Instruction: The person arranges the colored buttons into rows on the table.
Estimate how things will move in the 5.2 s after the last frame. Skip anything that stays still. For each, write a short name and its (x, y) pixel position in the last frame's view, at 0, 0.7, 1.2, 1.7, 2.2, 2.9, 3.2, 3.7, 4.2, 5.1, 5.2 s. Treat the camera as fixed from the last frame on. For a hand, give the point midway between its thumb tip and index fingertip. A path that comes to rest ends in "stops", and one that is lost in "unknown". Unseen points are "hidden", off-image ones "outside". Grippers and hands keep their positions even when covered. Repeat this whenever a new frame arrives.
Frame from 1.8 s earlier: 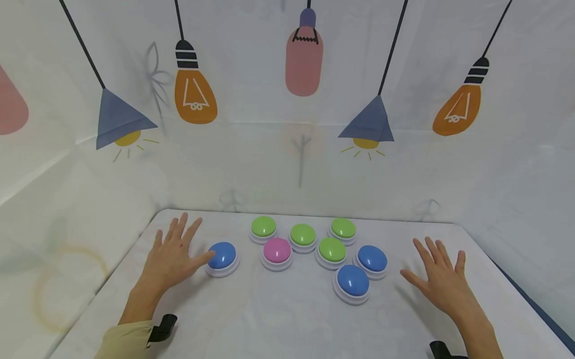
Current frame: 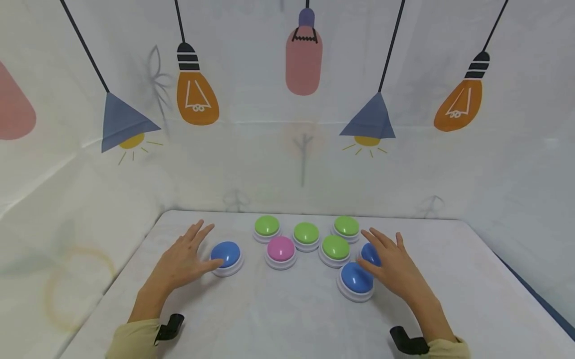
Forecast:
blue button with white base: (226, 256) (226, 256) (226, 256) (226, 256) (226, 256) (226, 256) (225, 257) (226, 257) (227, 257) (244, 263) (244, 264)
left hand: (215, 246) (216, 248) (217, 248) (220, 251) (220, 253) (222, 259) (221, 262) (220, 264) (222, 264) (242, 268) (243, 269)
right hand: (364, 249) (323, 247) (299, 251) (278, 255) (250, 262) (230, 264) (228, 263) (228, 261) (230, 260) (248, 266) (248, 267)

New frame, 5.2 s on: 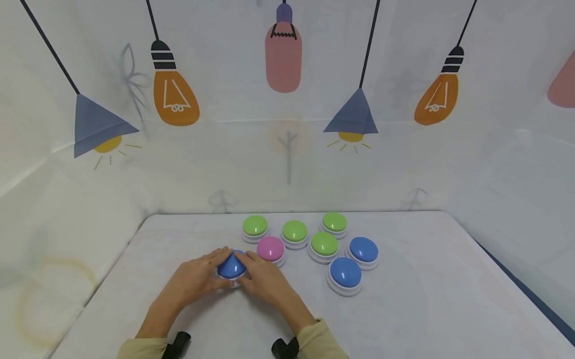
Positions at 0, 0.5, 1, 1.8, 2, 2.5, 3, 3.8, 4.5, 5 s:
left hand: (230, 271) (234, 276) (234, 276) (236, 275) (237, 272) (239, 263) (244, 258) (265, 258) stops
right hand: (236, 269) (239, 275) (240, 274) (240, 269) (244, 264) (254, 255) (266, 249) (272, 251) stops

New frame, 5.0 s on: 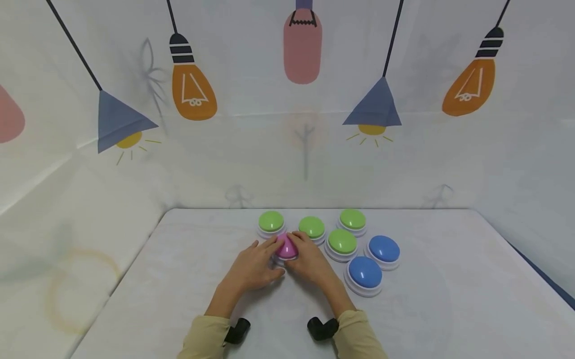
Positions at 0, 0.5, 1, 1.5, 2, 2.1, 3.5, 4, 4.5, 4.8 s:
pink button with white base: (286, 248) (286, 248) (291, 246) (290, 252) (291, 261) (291, 263) (290, 271) stops
left hand: (283, 259) (282, 259) (287, 258) (283, 261) (284, 271) (284, 273) (284, 282) (284, 282) (286, 279) (292, 279)
right hand: (286, 251) (286, 251) (290, 248) (287, 254) (288, 263) (288, 266) (287, 274) (288, 274) (296, 262) (306, 259)

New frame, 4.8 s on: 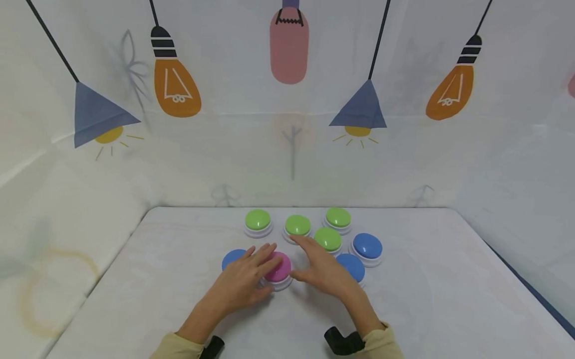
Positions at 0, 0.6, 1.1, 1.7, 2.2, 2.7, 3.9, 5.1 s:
blue button with white base: (349, 270) (349, 270) (349, 270) (348, 273) (347, 273) (347, 273) (344, 272) (311, 268)
left hand: (277, 278) (300, 275) (331, 280) (346, 285) (346, 287) (345, 289) (339, 290) (309, 281)
right hand: (290, 258) (329, 268) (343, 273) (348, 274) (348, 275) (347, 278) (340, 275) (308, 271)

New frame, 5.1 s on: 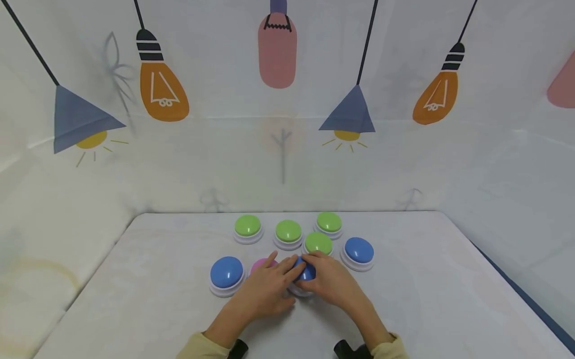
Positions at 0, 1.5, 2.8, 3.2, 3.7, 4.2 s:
left hand: (300, 287) (301, 289) (316, 260) stops
right hand: (299, 276) (302, 280) (322, 253) (317, 251) stops

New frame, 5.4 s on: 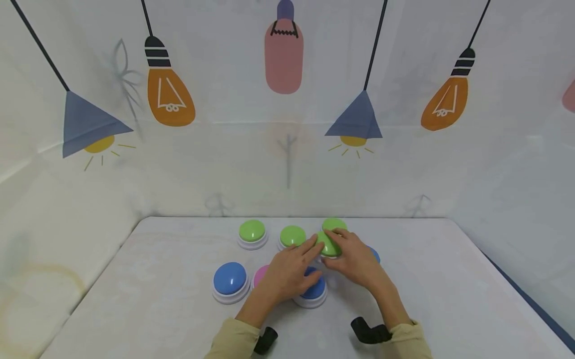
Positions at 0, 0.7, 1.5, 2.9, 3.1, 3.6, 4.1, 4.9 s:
green button with white base: (328, 245) (331, 254) (348, 272) (348, 287) stops
left hand: (324, 261) (327, 266) (345, 287) (346, 302) (346, 302) (347, 302) (349, 294) (365, 284)
right hand: (326, 248) (328, 256) (344, 275) (344, 293) (344, 293) (345, 291) (353, 277) (373, 263)

